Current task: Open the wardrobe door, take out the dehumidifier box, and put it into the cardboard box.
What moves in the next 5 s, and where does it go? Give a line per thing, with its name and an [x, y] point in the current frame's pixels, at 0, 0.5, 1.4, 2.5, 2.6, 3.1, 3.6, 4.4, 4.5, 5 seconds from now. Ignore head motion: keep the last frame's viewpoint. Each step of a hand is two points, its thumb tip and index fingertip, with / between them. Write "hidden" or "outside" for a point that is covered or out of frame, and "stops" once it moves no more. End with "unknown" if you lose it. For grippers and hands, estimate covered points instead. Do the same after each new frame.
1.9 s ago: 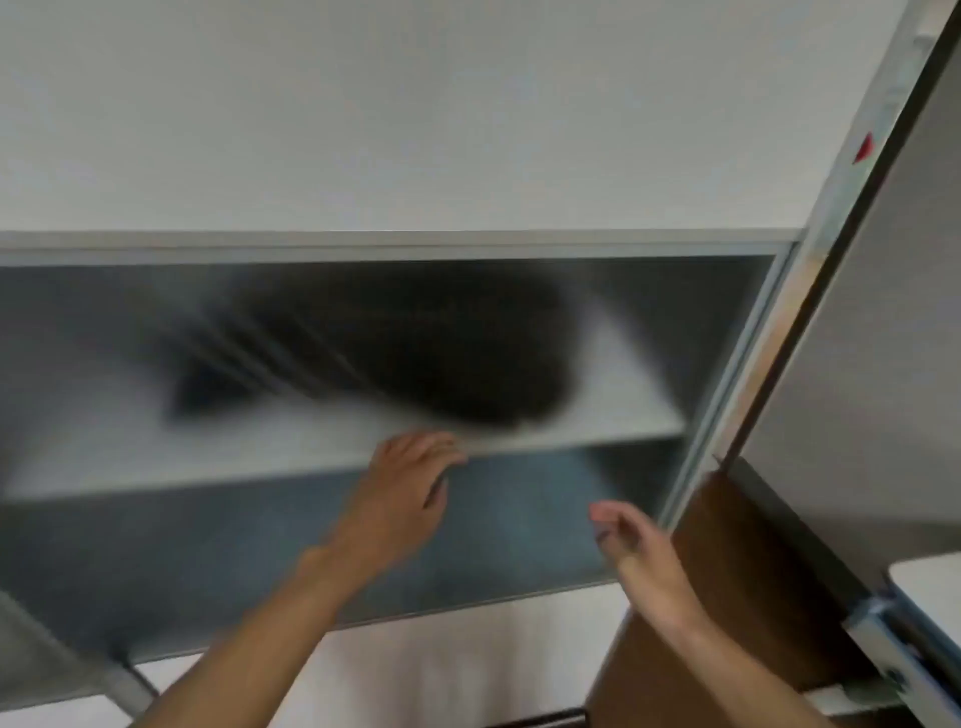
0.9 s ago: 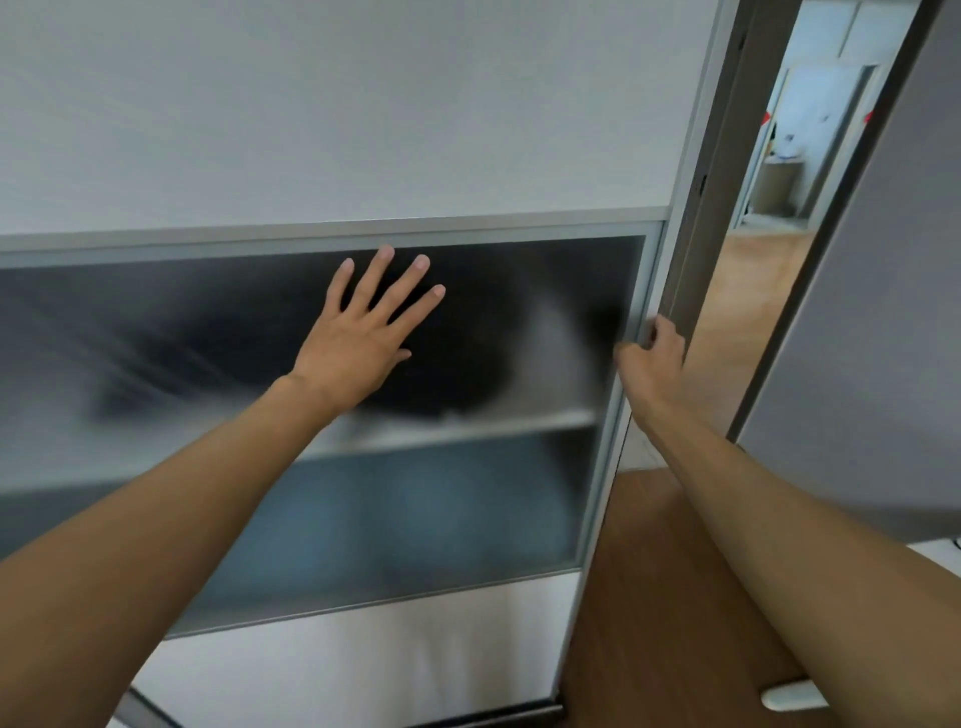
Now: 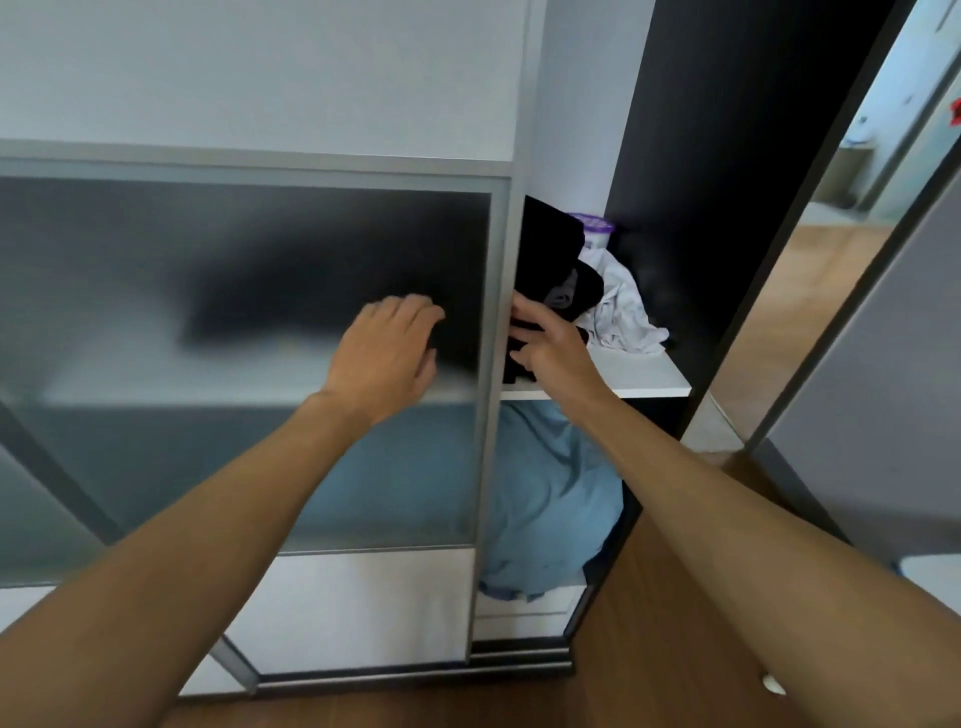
sliding wardrobe door with frosted glass: [240, 383] [160, 377] [116, 327] stops
dehumidifier box with purple lid: [595, 231] [595, 231] [595, 231] [595, 231] [581, 224] [580, 237] [587, 213] [481, 218] [434, 248] outside
left hand: [431, 352]/[434, 310] [396, 336]/[370, 349] [384, 379]/[385, 400] [557, 215]/[556, 221] [550, 225]/[547, 231] [556, 217]/[559, 237] [566, 177]/[575, 190] [451, 189]/[452, 200] [393, 226]/[385, 234] outside
right hand: [526, 362]/[507, 302] [563, 415]/[562, 381] [564, 426]/[563, 383] [610, 220]/[605, 217] [609, 218]/[604, 221] [593, 229]/[586, 244] [609, 199]/[600, 209] [518, 181]/[492, 190] [462, 211]/[438, 219] outside

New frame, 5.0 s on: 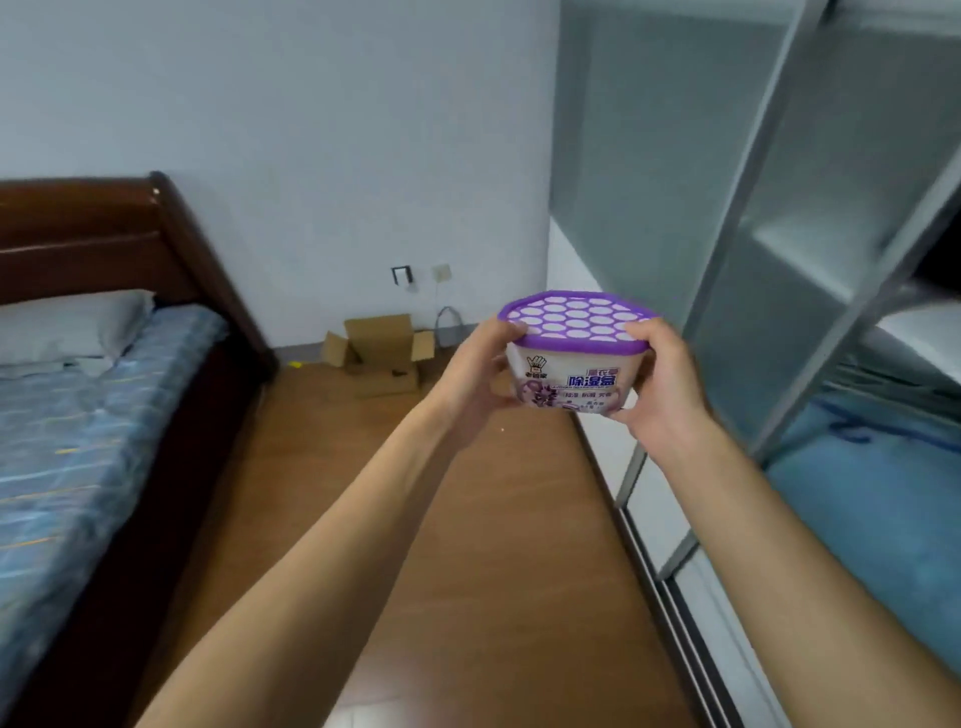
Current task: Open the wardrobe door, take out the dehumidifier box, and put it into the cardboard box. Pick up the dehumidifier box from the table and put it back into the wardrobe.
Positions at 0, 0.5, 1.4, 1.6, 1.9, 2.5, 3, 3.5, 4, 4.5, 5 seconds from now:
dehumidifier box with purple lid: [575, 354] [281, 388] [273, 226] [277, 224] [290, 216] [343, 269] [371, 346] [377, 373] stops
left hand: [526, 331]/[536, 324] [238, 386]/[258, 375] [251, 226]/[262, 238] [261, 225]/[269, 235] [276, 216]/[283, 226] [329, 264]/[334, 272] [361, 341]/[364, 346] [370, 367]/[373, 374] [348, 339]/[349, 341] [265, 280]/[271, 279] [229, 273]/[234, 271]
right hand: [624, 331]/[615, 325] [320, 357]/[331, 364] [296, 213]/[296, 222] [299, 209]/[298, 221] [309, 205]/[309, 214] [354, 264]/[358, 270] [378, 340]/[379, 343] [383, 359]/[387, 366] [368, 330]/[368, 340] [286, 259]/[282, 263] [320, 279]/[321, 281]

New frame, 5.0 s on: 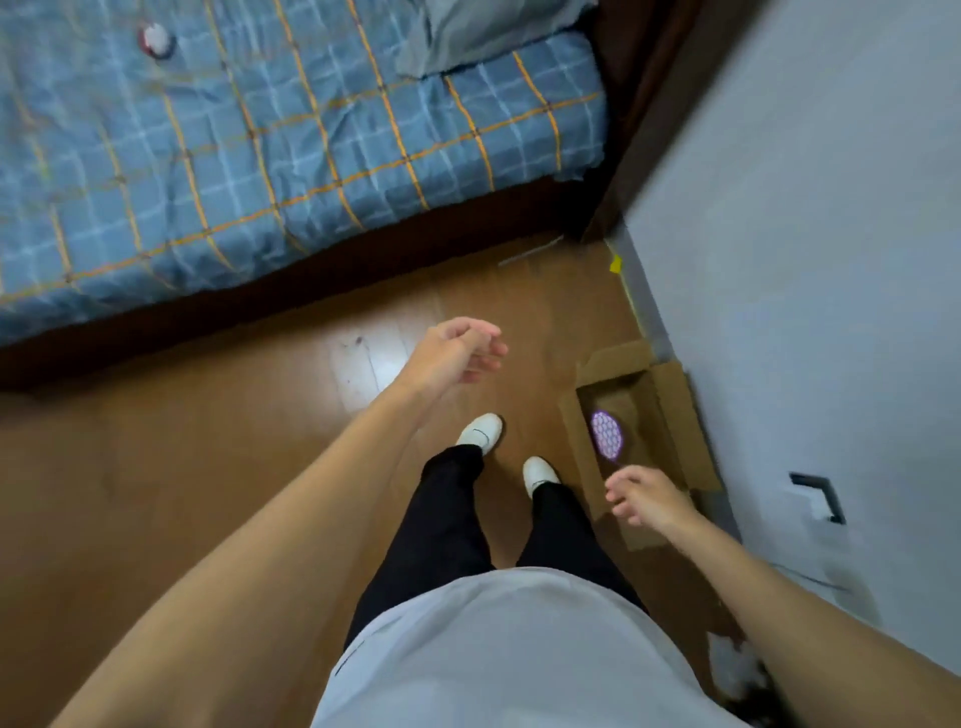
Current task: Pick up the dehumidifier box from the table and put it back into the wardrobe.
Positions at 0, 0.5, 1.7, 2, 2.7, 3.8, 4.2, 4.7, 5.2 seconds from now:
left hand: [483, 336]/[501, 336] [359, 702]/[373, 693] outside outside outside outside outside outside outside
right hand: [618, 485]/[606, 493] [383, 553]/[386, 569] outside outside outside outside outside outside outside

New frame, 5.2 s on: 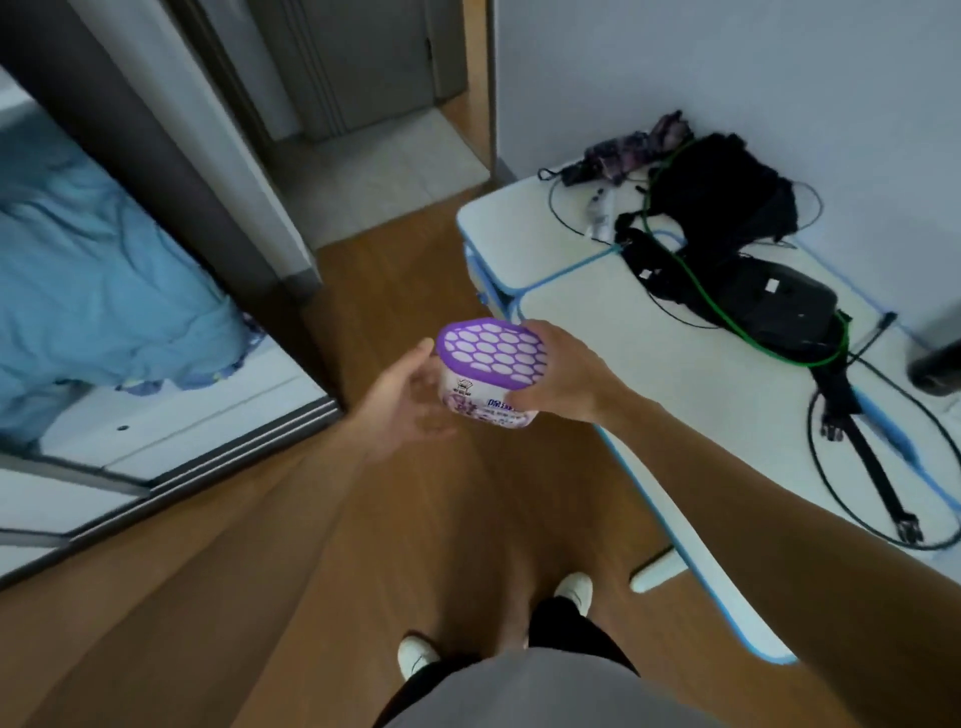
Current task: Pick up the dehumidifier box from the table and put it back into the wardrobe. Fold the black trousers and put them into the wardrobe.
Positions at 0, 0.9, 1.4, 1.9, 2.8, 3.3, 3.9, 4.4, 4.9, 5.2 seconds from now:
sliding wardrobe door with frosted glass: [45, 503] [45, 503] [45, 503] [45, 503] [45, 503] [45, 503] [45, 503] [45, 503] [45, 503] outside
dehumidifier box with purple lid: [491, 372] outside outside outside outside outside outside outside stops
left hand: [437, 347]/[454, 367] outside outside outside outside outside outside outside outside outside
right hand: [500, 404]/[516, 333] outside outside outside outside outside outside outside outside outside

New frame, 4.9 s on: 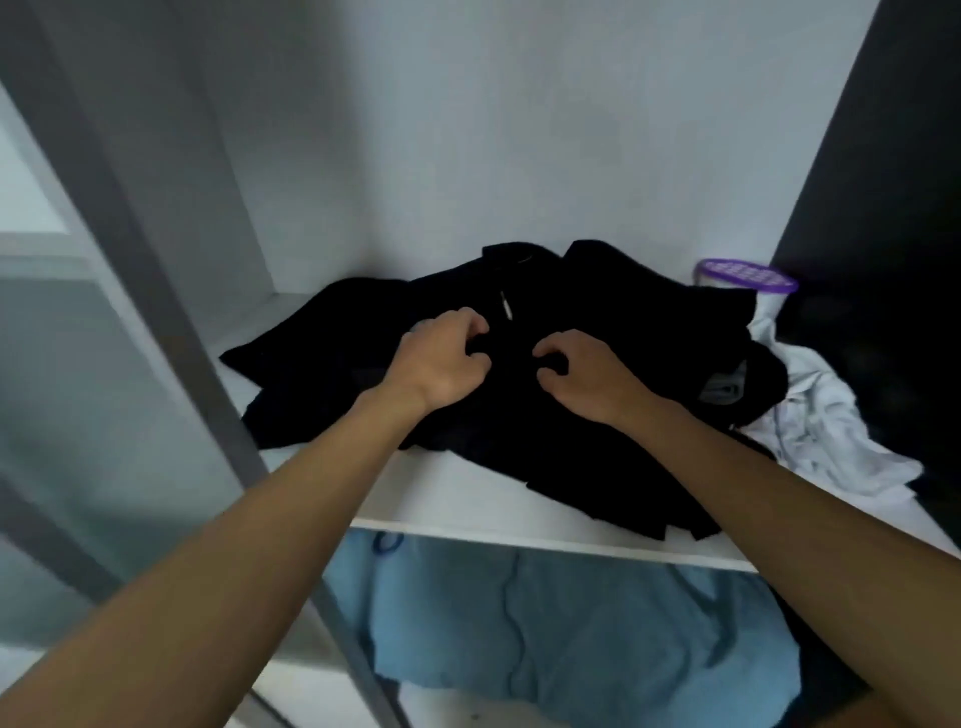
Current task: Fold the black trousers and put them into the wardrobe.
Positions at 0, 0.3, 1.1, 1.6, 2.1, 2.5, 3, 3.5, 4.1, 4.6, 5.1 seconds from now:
sliding wardrobe door with frosted glass: [90, 420] [80, 401] [56, 399] outside stops
black trousers: [353, 360] [353, 360] [358, 361] [351, 372] [345, 416] [345, 467] [353, 539] [274, 634] outside outside outside
left hand: [479, 357]/[485, 328] [325, 464]/[325, 462] [258, 441]/[241, 450] [317, 404]/[275, 387] [243, 504]/[257, 492] [254, 413]/[216, 406] [295, 457]/[286, 461] [156, 672]/[125, 701] outside outside outside
right hand: [539, 372]/[532, 349] [509, 435]/[511, 399] [439, 413]/[435, 381] [342, 513]/[340, 511] [292, 405]/[346, 418] [319, 497]/[335, 484] [370, 633]/[412, 638] [274, 612]/[286, 630] outside outside outside

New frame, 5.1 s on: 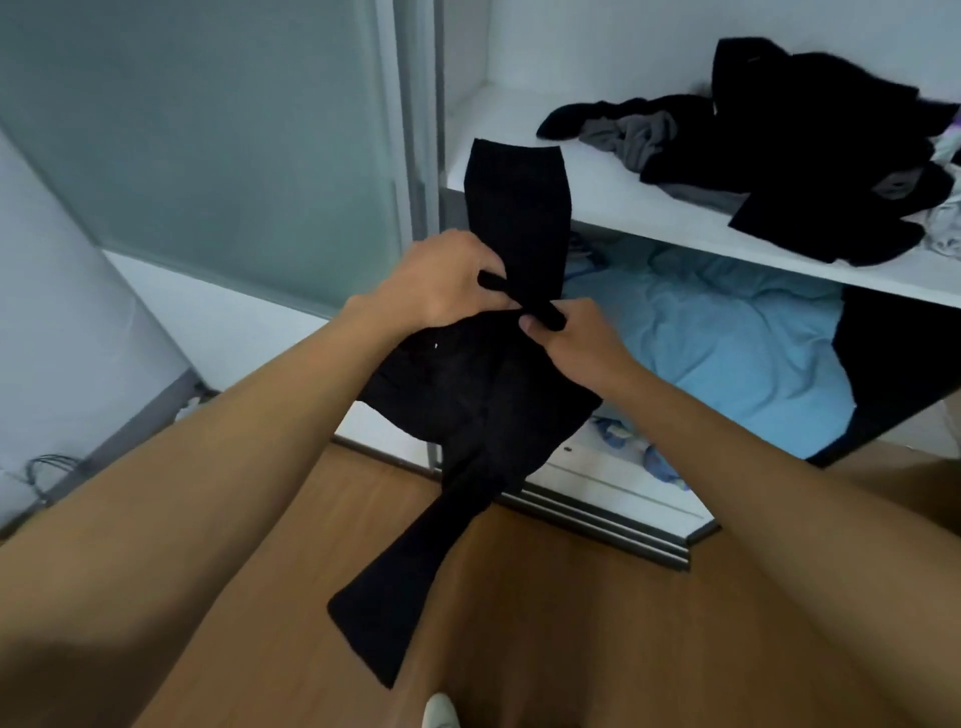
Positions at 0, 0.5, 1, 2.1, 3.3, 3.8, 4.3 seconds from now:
black trousers: [488, 390] [608, 384] [633, 411] [636, 420] [618, 416] [604, 402] [669, 429]
left hand: [518, 305]/[511, 308] [570, 333]/[578, 322] [628, 348]/[605, 350] [597, 306]/[622, 327] [596, 285]/[615, 306] [580, 271]/[597, 295] [598, 336]/[563, 298]
right hand: [520, 320]/[529, 339] [642, 335]/[637, 345] [666, 374]/[686, 375] [720, 364]/[708, 378] [689, 362]/[710, 332] [675, 362]/[705, 338] [715, 336]/[734, 318]

